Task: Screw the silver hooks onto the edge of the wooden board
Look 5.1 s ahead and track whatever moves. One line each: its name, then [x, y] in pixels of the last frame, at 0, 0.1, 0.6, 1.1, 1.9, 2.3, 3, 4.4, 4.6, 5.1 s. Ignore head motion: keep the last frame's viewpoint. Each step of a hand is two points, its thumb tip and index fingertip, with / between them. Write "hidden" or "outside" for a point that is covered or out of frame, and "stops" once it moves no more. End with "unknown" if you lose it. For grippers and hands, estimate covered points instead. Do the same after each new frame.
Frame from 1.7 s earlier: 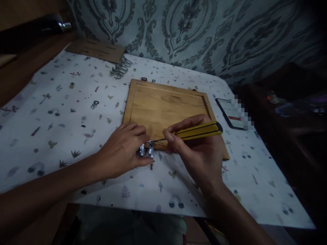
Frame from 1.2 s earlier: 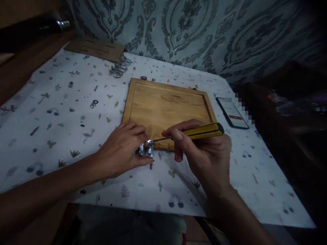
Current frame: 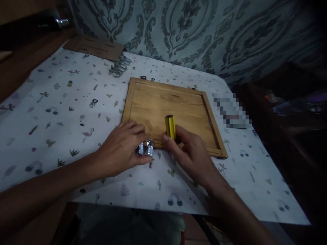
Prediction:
yellow and black screwdriver: [172, 135] [170, 140] [166, 150] [164, 156] stops
left hand: [152, 156]/[148, 144] [151, 156]/[149, 144] [153, 157]/[148, 144] [153, 163]/[150, 141] [144, 156]/[148, 140] [148, 158]/[148, 141] [145, 153]/[147, 141] [148, 153]/[146, 143] [153, 161]/[145, 142] [149, 155]/[147, 143]
right hand: [164, 135]/[169, 145] [162, 142]/[163, 145] [161, 151]/[150, 144] [162, 155]/[153, 140] [161, 154]/[153, 139] [161, 154]/[153, 139] [162, 153]/[154, 140] [159, 153]/[151, 140] stops

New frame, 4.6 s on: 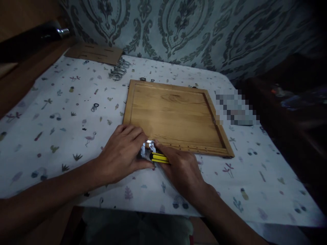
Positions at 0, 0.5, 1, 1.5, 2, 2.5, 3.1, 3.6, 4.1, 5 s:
yellow and black screwdriver: [165, 159] [165, 160] [164, 159] [168, 160] [203, 126] [191, 132] [188, 132] [187, 131] [176, 137] [186, 131]
left hand: [156, 163]/[147, 144] [151, 157]/[148, 145] stops
right hand: [162, 156]/[153, 142] [161, 155]/[153, 143] [160, 155]/[153, 144] [160, 158]/[155, 140] [209, 117]/[185, 112] [182, 130]/[176, 129] [178, 132]/[173, 130] [178, 131]/[174, 132] [161, 145]/[151, 135] [165, 134]/[168, 146]

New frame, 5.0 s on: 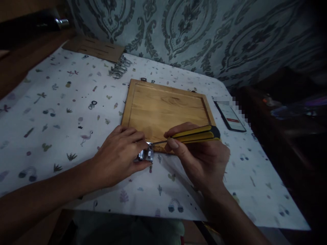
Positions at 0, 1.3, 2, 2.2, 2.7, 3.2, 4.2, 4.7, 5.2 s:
yellow and black screwdriver: [188, 136] [193, 138] [188, 133] [190, 134] [180, 133] [182, 131] [189, 137] [181, 136] [181, 141]
right hand: [167, 138]/[168, 149] [173, 129]/[177, 113] [179, 141]/[174, 133] [178, 139]/[174, 129] [162, 136]/[171, 137] [166, 135]/[169, 135] [172, 141]/[177, 142] [165, 142]/[175, 128] [159, 144]/[170, 147]

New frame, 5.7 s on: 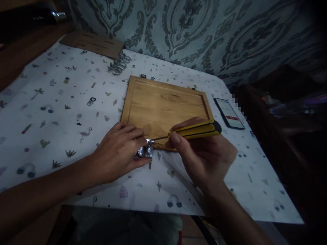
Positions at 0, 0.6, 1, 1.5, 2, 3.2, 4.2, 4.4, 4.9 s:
yellow and black screwdriver: [189, 132] [184, 127] [179, 125] [182, 125] [193, 133] [187, 137] [190, 133] [189, 133] [181, 127]
right hand: [168, 134]/[172, 135] [162, 127]/[176, 137] [156, 131]/[170, 132] [172, 125]/[173, 118] [173, 133]/[180, 131] [169, 135]/[181, 132] [171, 131]/[176, 128] [171, 133]/[176, 130] [169, 130]/[175, 117]

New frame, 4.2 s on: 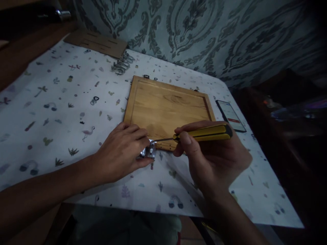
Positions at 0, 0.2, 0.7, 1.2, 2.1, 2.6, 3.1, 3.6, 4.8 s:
yellow and black screwdriver: [196, 135] [195, 134] [187, 128] [188, 130] [190, 137] [188, 135] [199, 138] [193, 135] [193, 134]
right hand: [176, 132]/[181, 129] [176, 134]/[181, 131] [174, 131]/[181, 118] [166, 136]/[178, 136] [171, 138]/[177, 140] [165, 141]/[168, 139] [175, 138]/[178, 135] [172, 137]/[174, 132] [165, 132]/[171, 124]

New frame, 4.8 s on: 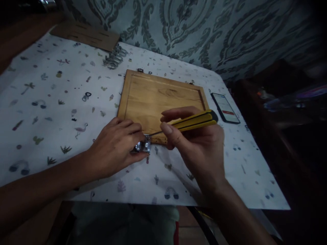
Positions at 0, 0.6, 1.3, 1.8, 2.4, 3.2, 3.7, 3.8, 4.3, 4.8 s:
yellow and black screwdriver: [185, 125] [180, 123] [175, 121] [176, 122] [185, 124] [181, 127] [180, 133] [182, 131] [185, 129] [178, 129]
right hand: [157, 124]/[163, 116] [169, 120]/[173, 122] [164, 126]/[167, 121] [157, 126]/[173, 126] [170, 122]/[181, 125] [160, 135]/[163, 128] [154, 134]/[171, 139] [156, 133]/[173, 141] [156, 132]/[172, 110] [163, 133]/[166, 128]

